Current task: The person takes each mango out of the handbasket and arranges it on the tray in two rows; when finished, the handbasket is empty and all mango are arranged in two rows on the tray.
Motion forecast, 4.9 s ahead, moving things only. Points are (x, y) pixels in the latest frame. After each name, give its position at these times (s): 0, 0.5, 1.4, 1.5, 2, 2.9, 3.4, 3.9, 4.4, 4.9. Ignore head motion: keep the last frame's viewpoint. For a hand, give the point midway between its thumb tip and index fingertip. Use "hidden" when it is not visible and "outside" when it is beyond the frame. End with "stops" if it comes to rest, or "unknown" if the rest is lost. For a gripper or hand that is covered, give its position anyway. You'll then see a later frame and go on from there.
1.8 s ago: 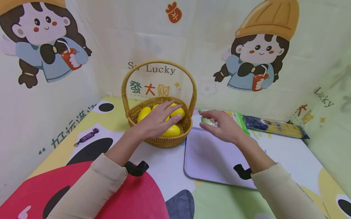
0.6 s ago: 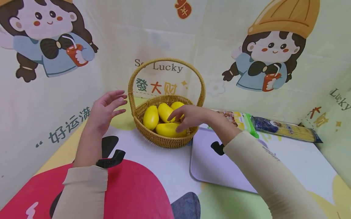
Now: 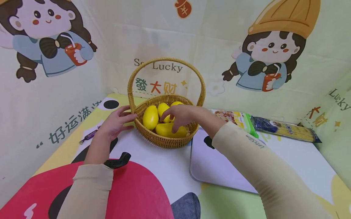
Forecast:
yellow mango: (171, 130) (171, 131) (181, 122) (182, 122) (195, 123) (215, 126) (218, 134) (212, 140) (208, 139) (207, 140)
right hand: (166, 129) (165, 132) (174, 120) (175, 119) (189, 119) (211, 122) (213, 129) (206, 135) (201, 134) (200, 134)

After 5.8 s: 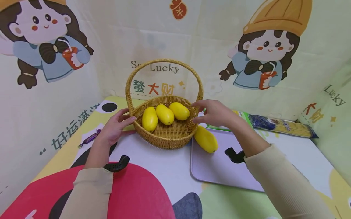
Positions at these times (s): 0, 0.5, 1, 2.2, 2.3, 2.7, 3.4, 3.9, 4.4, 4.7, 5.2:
yellow mango: (179, 111) (179, 111) (179, 111) (178, 111) (177, 111) (178, 111) (178, 109) (182, 110) (191, 113) (197, 114) (211, 119)
right hand: (192, 114) (175, 109) (170, 107) (174, 109) (174, 108) (174, 108) (174, 106) (177, 108) (188, 111) (194, 112) (208, 118)

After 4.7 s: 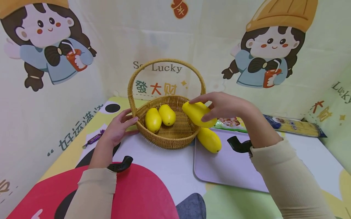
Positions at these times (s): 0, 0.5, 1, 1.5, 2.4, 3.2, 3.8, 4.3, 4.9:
yellow mango: (200, 114) (213, 119) (228, 125) (246, 133) (258, 144) (255, 144) (251, 142) stops
right hand: (196, 112) (211, 117) (227, 124) (244, 130) (258, 140) (256, 138) (244, 123) (224, 118) (204, 117)

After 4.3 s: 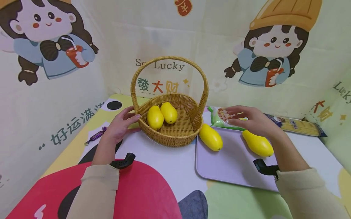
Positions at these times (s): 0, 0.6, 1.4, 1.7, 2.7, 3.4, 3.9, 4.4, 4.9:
right hand: (227, 116) (207, 115) (188, 113) (180, 110) (166, 107) (163, 110) (162, 111) (162, 111) (164, 109)

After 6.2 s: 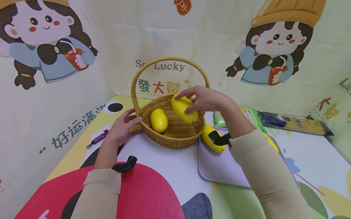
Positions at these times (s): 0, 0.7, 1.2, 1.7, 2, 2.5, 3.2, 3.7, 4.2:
yellow mango: (185, 108) (196, 113) (207, 122) (217, 134) (219, 143) (221, 154) (218, 165) stops
right hand: (180, 106) (194, 112) (205, 121) (214, 132) (216, 143) (217, 154) (212, 165) (210, 164) (211, 162)

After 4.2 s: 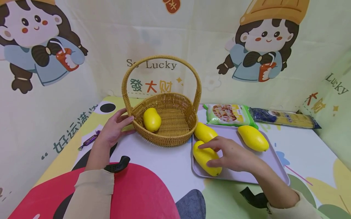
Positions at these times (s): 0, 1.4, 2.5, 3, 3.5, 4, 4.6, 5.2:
yellow mango: (152, 120) (152, 120) (152, 120) (151, 120) (153, 124) (153, 120) (162, 116) (181, 118)
right hand: (202, 158) (173, 115) (154, 110) (146, 116) (146, 123) (148, 118) (157, 115) (179, 118)

